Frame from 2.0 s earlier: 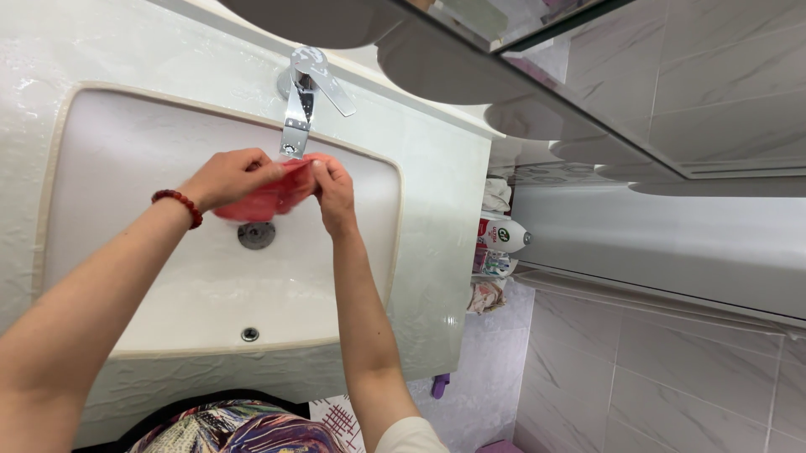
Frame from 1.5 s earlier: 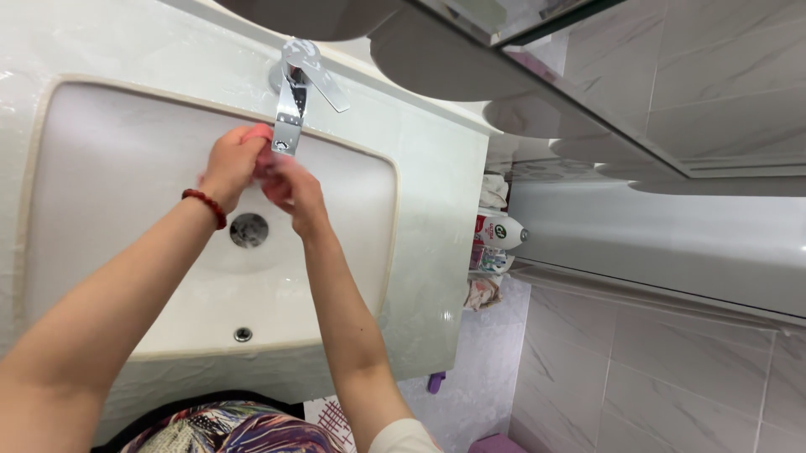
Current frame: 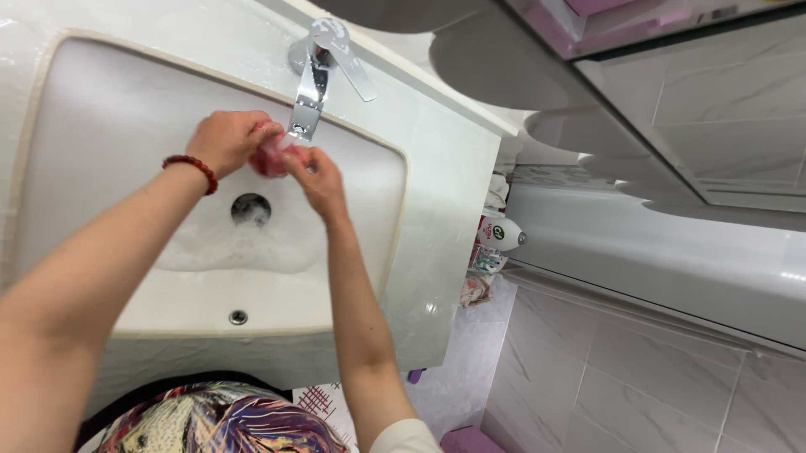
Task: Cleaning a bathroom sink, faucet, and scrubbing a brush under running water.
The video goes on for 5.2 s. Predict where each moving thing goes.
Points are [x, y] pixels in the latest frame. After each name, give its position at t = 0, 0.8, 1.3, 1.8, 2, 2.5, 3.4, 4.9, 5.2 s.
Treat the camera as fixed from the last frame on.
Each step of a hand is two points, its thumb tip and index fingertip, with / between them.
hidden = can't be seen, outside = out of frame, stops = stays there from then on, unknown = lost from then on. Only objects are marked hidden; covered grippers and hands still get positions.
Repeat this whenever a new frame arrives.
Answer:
coral-pink cleaning cloth: [273, 154] [246, 157] [260, 154] [286, 164] [273, 160] [287, 192] [266, 158] hidden hidden
left hand: [275, 123]/[270, 132] [223, 139]/[233, 143] [249, 138]/[259, 146] [281, 139]/[275, 140] [310, 179]/[309, 172] [296, 142]/[300, 121] [246, 125]/[246, 137] [294, 153]/[297, 136] [293, 155]/[292, 133]
right hand: [285, 158]/[292, 157] [285, 143]/[281, 145] [281, 120]/[269, 116] [273, 137]/[253, 131] [278, 146]/[253, 150] [288, 146]/[269, 152] [289, 147]/[259, 144] [287, 143]/[251, 142] [305, 138]/[278, 134]

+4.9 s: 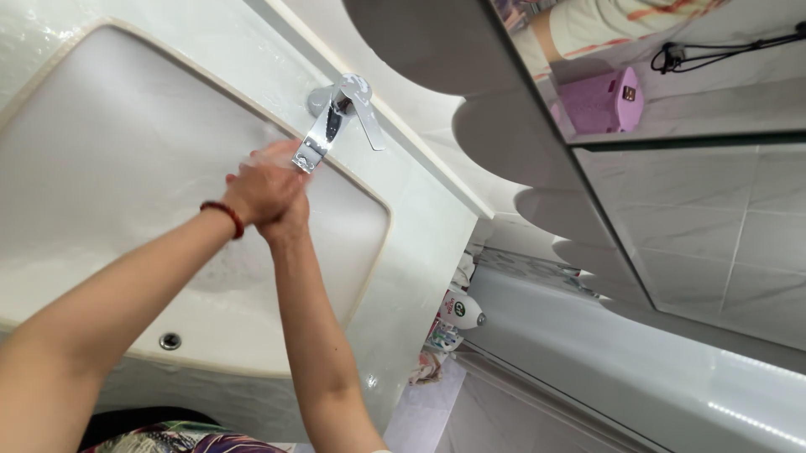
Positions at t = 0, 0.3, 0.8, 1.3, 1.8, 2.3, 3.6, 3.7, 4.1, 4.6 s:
coral-pink cleaning cloth: hidden hidden hidden hidden hidden [264, 268] [195, 418] [175, 422] outside outside
left hand: [305, 174]/[312, 160] [304, 175]/[308, 156] [281, 175]/[293, 161] [293, 179]/[281, 183] [260, 196]/[259, 229] [266, 269]/[267, 227] [182, 437]/[185, 406] outside/[145, 432] outside outside
right hand: [300, 163]/[266, 153] [318, 164]/[295, 153] [287, 171]/[295, 154] [299, 179]/[257, 170] [278, 219]/[233, 226] [280, 268]/[282, 243] outside/[225, 429] [207, 449]/[210, 415] [147, 346]/[134, 343] outside

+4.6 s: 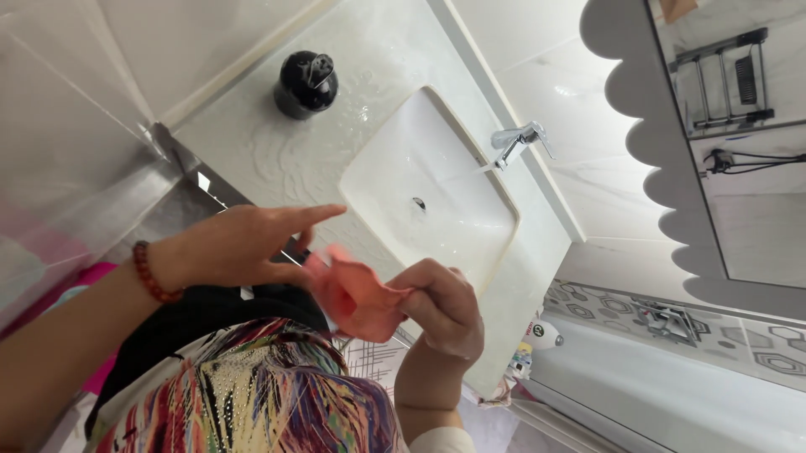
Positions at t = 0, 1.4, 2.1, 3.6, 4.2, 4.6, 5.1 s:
coral-pink cleaning cloth: [356, 297] [259, 157] [349, 283] [458, 361] [463, 371] [482, 349] [503, 299]
left hand: [315, 285]/[349, 207] [214, 150]/[236, 124] [327, 311]/[371, 254] [435, 402]/[454, 400] [448, 394]/[468, 387] [460, 364]/[475, 363] [481, 324]/[483, 324]
right hand: [408, 293]/[397, 292] [255, 213]/[254, 182] [337, 325]/[367, 271] [449, 390]/[436, 395] [463, 382]/[458, 399] [498, 342]/[506, 362] [514, 284]/[534, 288]

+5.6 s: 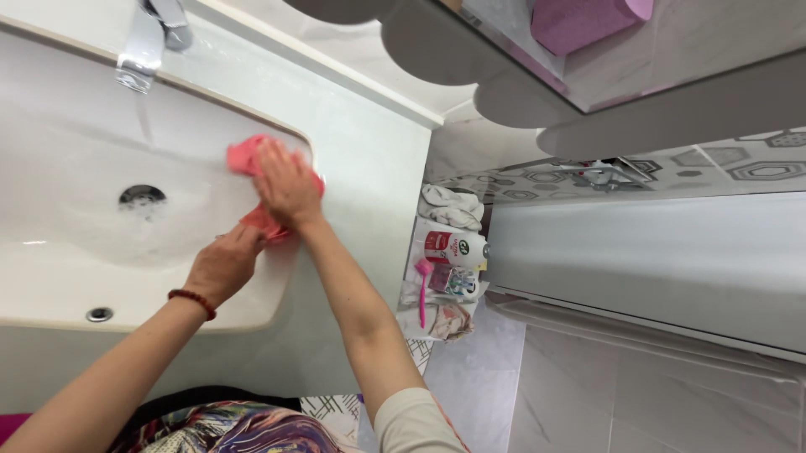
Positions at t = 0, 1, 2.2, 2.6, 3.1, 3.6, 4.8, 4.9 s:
coral-pink cleaning cloth: [268, 191] [165, 143] [164, 154] [213, 139] [186, 152] hidden [153, 125] [164, 136]
left hand: [260, 244]/[256, 241] [126, 172]/[132, 160] [187, 106]/[187, 122] [190, 107]/[200, 121] [186, 115]/[187, 124] [203, 134]/[195, 128] [149, 100]/[147, 115] [141, 84]/[160, 107]
right hand: [258, 176]/[264, 144] [178, 114]/[173, 118] [179, 140]/[195, 130] [195, 131]/[192, 132] [191, 116]/[183, 121] [193, 114]/[180, 120] [148, 103]/[145, 97] [174, 113]/[171, 109]

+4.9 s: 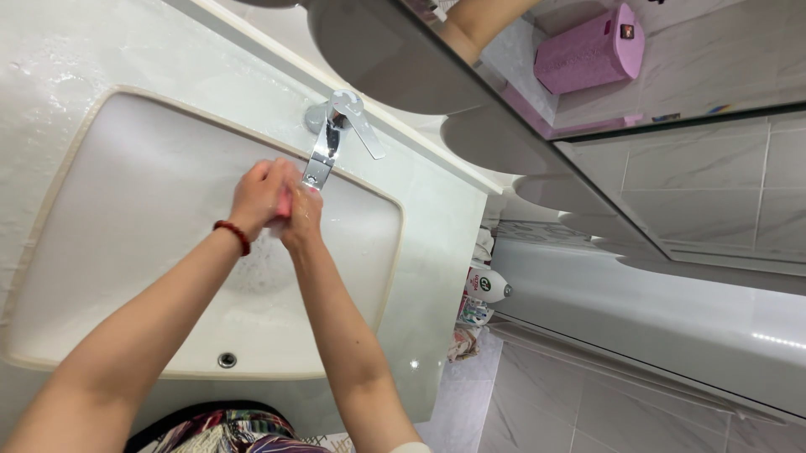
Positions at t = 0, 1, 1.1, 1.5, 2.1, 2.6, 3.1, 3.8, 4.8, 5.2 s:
coral-pink cleaning cloth: [285, 201] [285, 241] [285, 245] [275, 204] [275, 200] [279, 205] [303, 201] [281, 192] [274, 187] [310, 202]
left hand: [281, 161]/[286, 176] [332, 190]/[318, 199] [317, 185]/[311, 182] [270, 203]/[266, 203] [279, 181]/[270, 180] [292, 173]/[291, 178] [316, 204]/[303, 173] [289, 143]/[287, 167] [244, 150]/[256, 163] [311, 179]/[303, 175]
right hand: [291, 177]/[286, 171] [300, 185]/[282, 187] [307, 192]/[286, 195] [308, 187]/[302, 184] [295, 181]/[268, 184] [309, 184]/[292, 183] [323, 166]/[292, 167] [305, 192]/[287, 211] [293, 183]/[284, 173] [321, 183]/[303, 181]

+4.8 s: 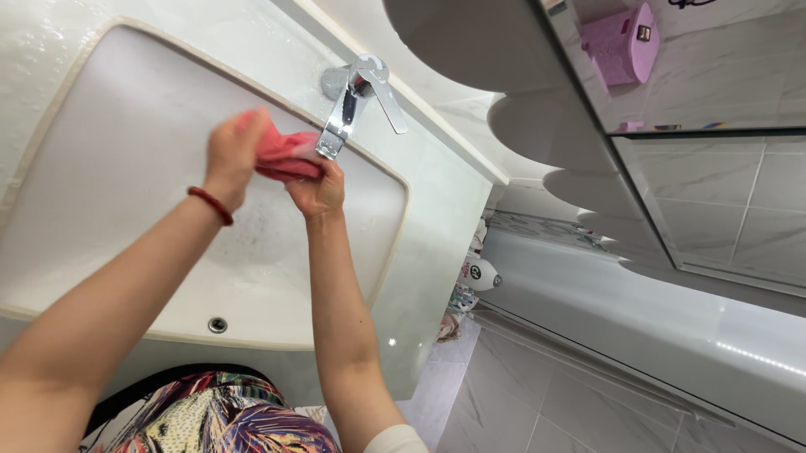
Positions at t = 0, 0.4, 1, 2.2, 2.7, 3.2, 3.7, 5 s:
coral-pink cleaning cloth: [285, 154] [318, 174] hidden [293, 176] [286, 152] [293, 157] [296, 143] [407, 100]
left hand: [259, 110]/[269, 126] [322, 151]/[314, 145] [345, 282]/[332, 272] [286, 144]/[297, 149] [281, 112]/[286, 112] [298, 118]/[290, 98] [298, 120]/[307, 124] [306, 152]/[309, 133]
right hand: [305, 152]/[296, 140] [329, 156]/[313, 151] [306, 245]/[290, 234] [343, 157]/[331, 158] [313, 155]/[310, 149] [313, 158]/[318, 135] [308, 154]/[306, 142] [413, 46]/[404, 48]

